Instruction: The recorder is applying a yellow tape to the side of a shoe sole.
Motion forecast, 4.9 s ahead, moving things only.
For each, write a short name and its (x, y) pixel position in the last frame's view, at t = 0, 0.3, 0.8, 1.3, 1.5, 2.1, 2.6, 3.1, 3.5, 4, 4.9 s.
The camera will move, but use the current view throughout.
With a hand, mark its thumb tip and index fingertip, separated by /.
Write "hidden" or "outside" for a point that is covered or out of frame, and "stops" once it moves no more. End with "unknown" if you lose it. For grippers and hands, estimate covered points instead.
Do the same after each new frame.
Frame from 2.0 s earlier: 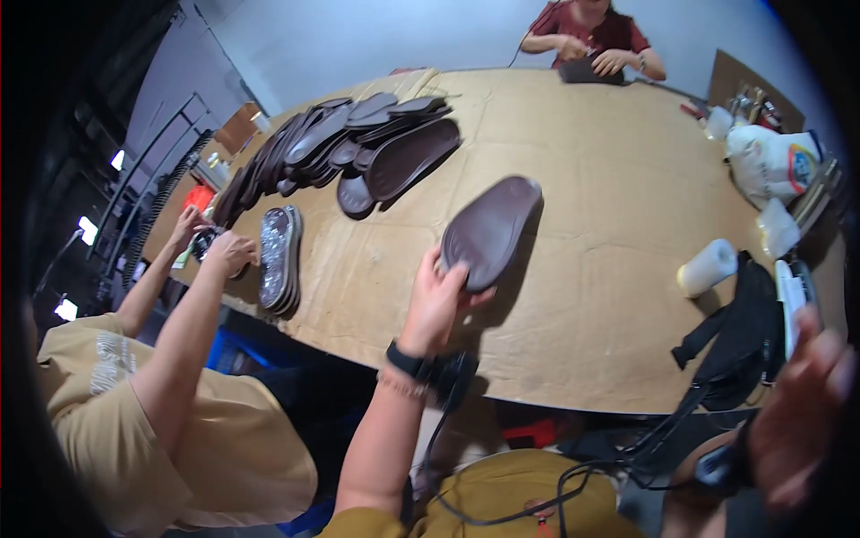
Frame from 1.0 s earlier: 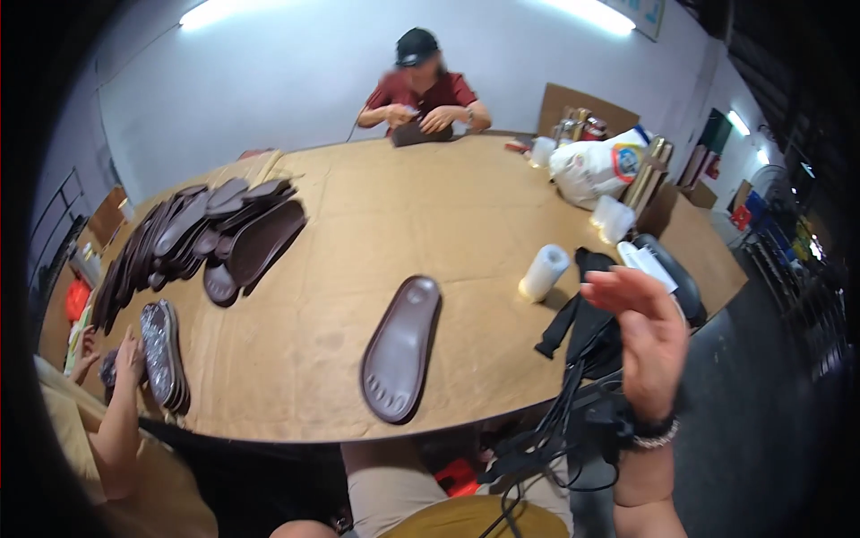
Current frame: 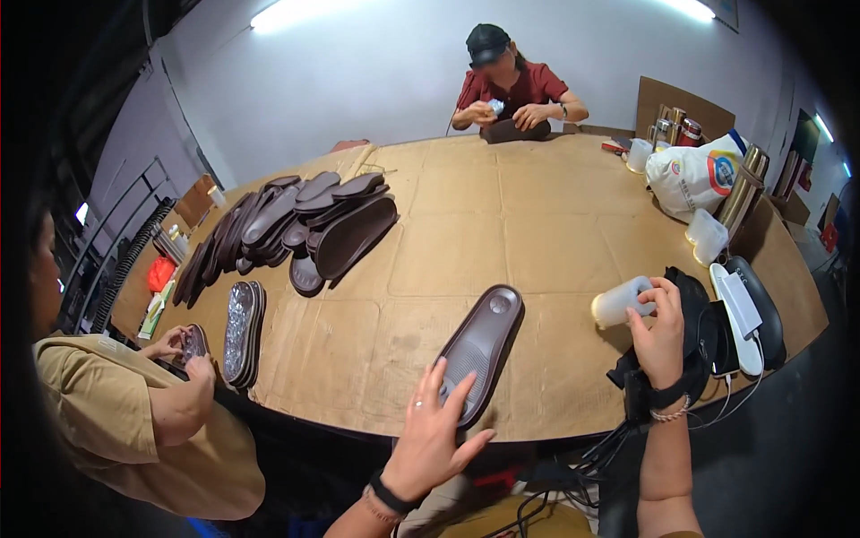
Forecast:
roll of yellow tape with clear film: (622, 303) (577, 371) (559, 391) (540, 393) (541, 398) (524, 412) (524, 418) (522, 418) (525, 417) (534, 414) (517, 400)
left hand: (487, 432)/(469, 370) (475, 406)/(467, 365) (433, 403)/(442, 371) (512, 439)/(501, 409) (508, 432)/(502, 413) (502, 413)/(499, 404) (503, 406)/(501, 398) (524, 432)/(504, 387) (531, 439)/(510, 395) (540, 451)/(523, 387) (517, 403)/(506, 346)
right hand: (631, 314)/(642, 304) (600, 345)/(608, 354) (586, 360)/(582, 368) (566, 373)/(572, 378) (567, 379)/(574, 383) (511, 425)/(513, 378) (508, 415)/(513, 396) (517, 403)/(519, 398) (529, 395)/(526, 392) (545, 387)/(545, 385) (509, 450)/(514, 398)

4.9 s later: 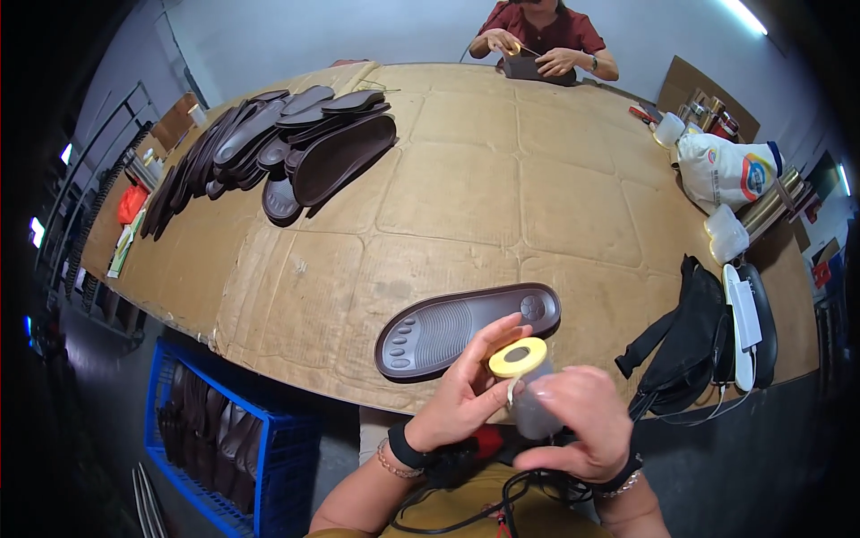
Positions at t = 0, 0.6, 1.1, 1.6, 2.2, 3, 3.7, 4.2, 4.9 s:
brown shoe sole: (465, 327) (465, 327) (482, 337) (476, 386) (472, 386) (479, 385) (484, 385) stops
roll of yellow tape with clear film: (528, 387) (547, 451) (581, 430) (561, 438) (542, 438) (558, 430) (553, 437) (548, 435) (547, 432)
left hand: (524, 388)/(516, 314) (550, 437)/(531, 319) (471, 356)/(464, 298) (458, 392)/(480, 373) (499, 423)/(497, 409) (491, 407)/(483, 406) (495, 410)/(482, 411) (496, 406)/(483, 405) (500, 402)/(487, 400)
right hand: (515, 450)/(533, 393) (554, 434)/(536, 413) (610, 398)/(593, 382) (551, 421)/(559, 396) (521, 439)/(531, 408) (545, 408)/(564, 384) (551, 406)/(567, 388) (548, 404)/(568, 383) (546, 400)/(566, 382)

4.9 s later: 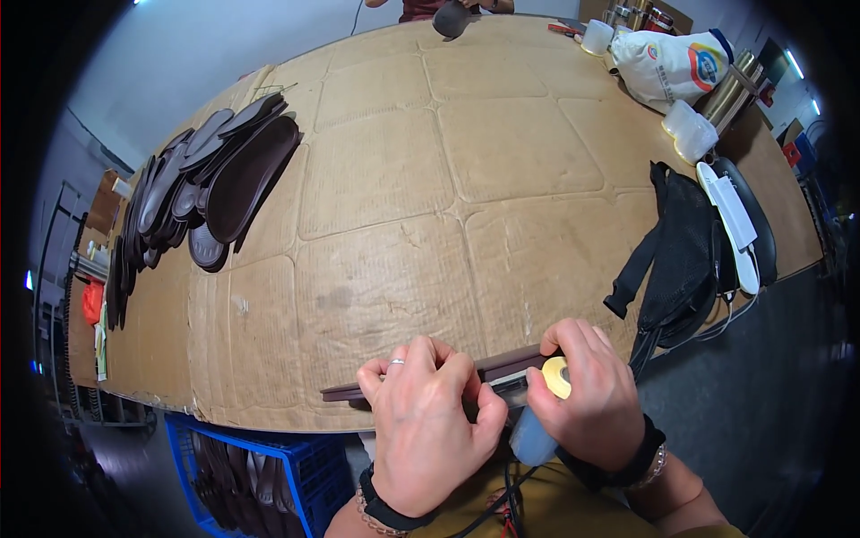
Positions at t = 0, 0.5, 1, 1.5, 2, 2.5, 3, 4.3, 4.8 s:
left hand: (481, 394)/(466, 397) (481, 391)/(464, 396) (477, 391)/(463, 399) (449, 400)/(478, 364) (470, 408)/(511, 374) (460, 413)/(490, 378) (464, 408)/(482, 385) (457, 412)/(484, 390) (458, 412)/(485, 389)

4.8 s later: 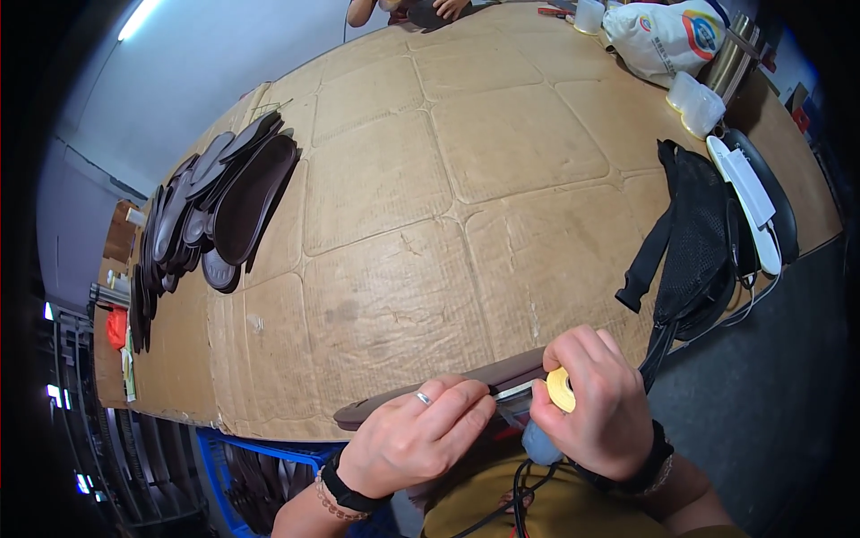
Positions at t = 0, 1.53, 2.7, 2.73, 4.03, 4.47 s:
roll of yellow tape with clear film: (551, 418) (581, 416) (588, 396) (588, 396) (597, 394) (603, 382)
left hand: (464, 419)/(489, 397) (466, 421)/(504, 389) (468, 425)/(505, 391) (469, 425)/(506, 391) (458, 412)/(519, 382) (462, 409)/(519, 378)
right hand: (543, 383)/(557, 370) (556, 410)/(571, 362) (562, 371)/(589, 352) (562, 370)/(587, 350) (569, 399)/(576, 337) (576, 366)/(590, 326)

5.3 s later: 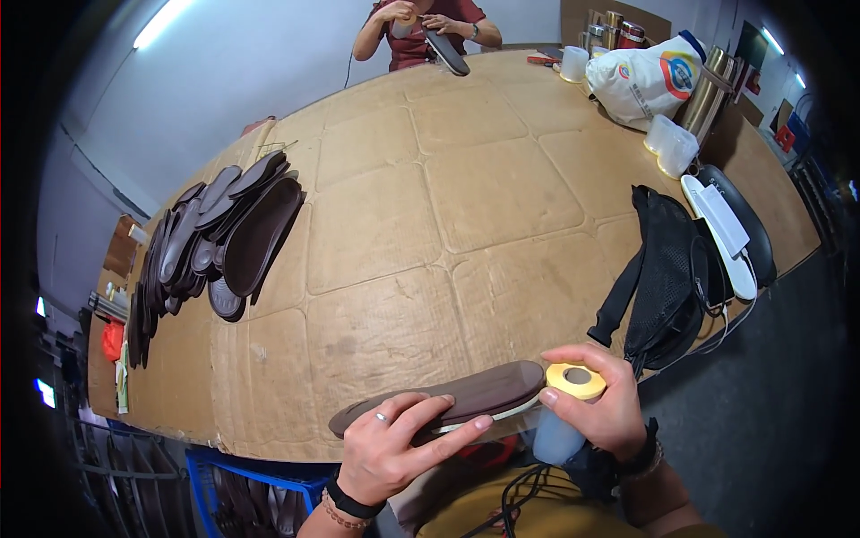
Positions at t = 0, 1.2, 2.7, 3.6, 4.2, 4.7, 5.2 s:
brown shoe sole: (450, 398) (434, 398) (437, 381) (425, 392) (399, 422) stops
roll of yellow tape with clear film: (566, 412) (560, 413) (558, 397) (528, 417) (524, 440) (520, 431) (516, 431)
left hand: (442, 433)/(491, 418) (422, 429)/(454, 426) (419, 399)/(440, 359) (466, 410)/(467, 341) (426, 475)/(442, 373) (423, 488)/(444, 380) (415, 494)/(449, 380)
right hand: (538, 396)/(547, 361) (527, 406)/(534, 362) (547, 360)/(529, 329) (494, 396)/(484, 363) (491, 443)/(492, 383) (485, 423)/(494, 380) (477, 428)/(484, 382)

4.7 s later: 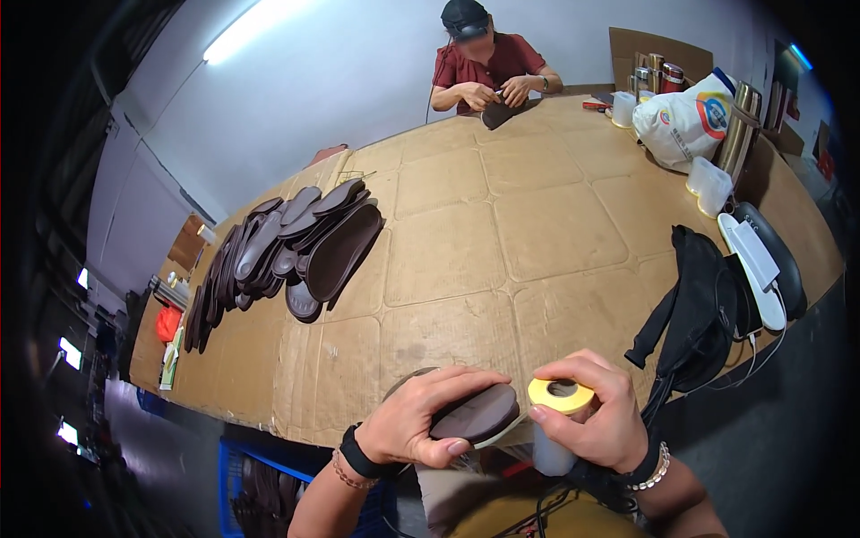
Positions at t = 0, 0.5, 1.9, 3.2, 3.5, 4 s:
brown shoe sole: (464, 409) (463, 404) (436, 419) (456, 428) (491, 424) (479, 422)
roll of yellow tape with clear film: (558, 422) (554, 420) (539, 421) (527, 432) (559, 430) (534, 449)
left hand: (471, 458)/(500, 376) (465, 459)/(504, 377) (437, 493)/(476, 396) (445, 506)/(485, 411) (460, 508)/(518, 405) (454, 514)/(489, 424)
right hand: (529, 413)/(540, 378) (523, 414)/(532, 377) (508, 425)/(521, 381) (495, 430)/(494, 382) (526, 429)/(525, 379) (498, 461)/(507, 404)

